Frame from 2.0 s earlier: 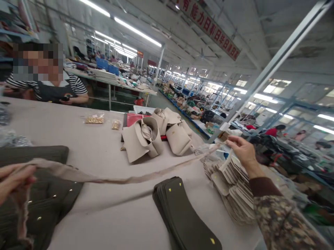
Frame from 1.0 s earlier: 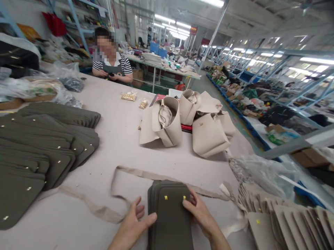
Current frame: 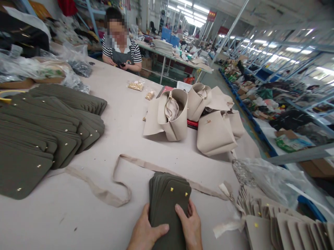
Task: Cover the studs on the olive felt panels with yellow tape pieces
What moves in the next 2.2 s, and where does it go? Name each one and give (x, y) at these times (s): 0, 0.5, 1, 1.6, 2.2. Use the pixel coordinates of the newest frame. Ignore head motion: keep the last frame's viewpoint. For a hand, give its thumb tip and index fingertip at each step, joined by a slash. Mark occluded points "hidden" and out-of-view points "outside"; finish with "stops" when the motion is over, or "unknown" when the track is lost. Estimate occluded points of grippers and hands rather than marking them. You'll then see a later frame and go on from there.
stack of taped olive panels: (169, 214) (175, 220) (182, 227) (179, 232) (174, 240)
right hand: (178, 204)/(184, 196) (193, 191)/(191, 179) (186, 238)/(182, 231) outside/(194, 249) outside/(174, 247)

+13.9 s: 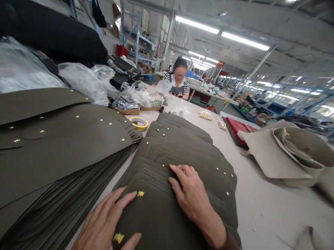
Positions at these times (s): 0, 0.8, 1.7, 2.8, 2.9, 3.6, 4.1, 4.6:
olive felt panel: (157, 222) outside outside stops
left hand: (129, 228)/(131, 198) (137, 219)/(126, 187) unknown
right hand: (172, 178)/(168, 167) outside/(232, 233) unknown

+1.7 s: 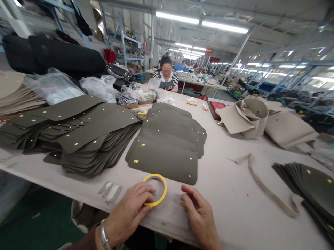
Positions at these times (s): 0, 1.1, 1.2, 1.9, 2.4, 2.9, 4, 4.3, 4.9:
yellow tape roll: (153, 190) (170, 206) (169, 204) (164, 206) (161, 202) (166, 203) hidden hidden hidden
left hand: (150, 206)/(154, 207) (152, 208)/(160, 204) (153, 214)/(160, 196) (154, 205)/(154, 205) (153, 202)/(153, 187) (169, 207)/(171, 202) unknown
right hand: (185, 196)/(181, 190) (184, 214)/(180, 204) (184, 214)/(179, 204) (177, 215)/(174, 207) (167, 217)/(166, 220) (154, 224)/(155, 218) unknown

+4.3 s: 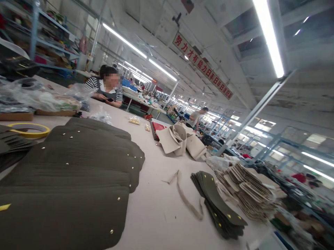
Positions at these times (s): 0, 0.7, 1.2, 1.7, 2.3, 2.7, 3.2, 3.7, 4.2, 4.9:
yellow tape roll: hidden hidden (42, 245) (46, 246) (44, 246) outside outside outside (71, 232) (67, 239)
olive felt panel: (57, 222) (57, 222) (57, 222) (57, 222) (57, 222) (47, 244) (41, 243) stops
yellow tape piece: hidden hidden (111, 234) (106, 233) (107, 232) hidden hidden hidden outside outside
yellow tape piece: hidden hidden hidden hidden hidden hidden hidden outside (119, 219) (119, 216)

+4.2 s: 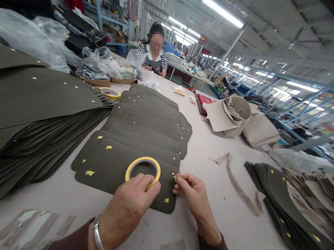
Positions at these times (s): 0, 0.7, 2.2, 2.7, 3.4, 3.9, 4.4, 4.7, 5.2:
yellow tape roll: (143, 174) (139, 174) (142, 188) (138, 167) (138, 168) (138, 167) (144, 180) (145, 185) (147, 181)
olive felt panel: (128, 174) (128, 174) (128, 174) (119, 197) (116, 203) (112, 210) (107, 212) stops
olive felt panel: (138, 151) (138, 151) (138, 151) (138, 151) (138, 151) (157, 182) (136, 168) (128, 168) (128, 168)
yellow tape piece: (175, 178) (173, 174) hidden (157, 231) stops
yellow tape piece: hidden hidden (160, 204) (171, 187) (168, 193) (166, 204) (165, 216) stops
left hand: (154, 191)/(157, 196) (147, 191)/(151, 193) (151, 208)/(156, 219) (145, 182)/(150, 183) (146, 186)/(148, 188) (148, 180)/(149, 183) (155, 192)/(166, 177) (157, 204)/(167, 188) (156, 200)/(160, 208)
right hand: (175, 178)/(174, 181) (175, 174)/(176, 177) (164, 202)/(161, 207) (171, 184)/(172, 189) (171, 192)/(169, 194) (172, 196)/(168, 198) (173, 202)/(168, 199) (167, 202)/(160, 199) (168, 201)/(165, 207)

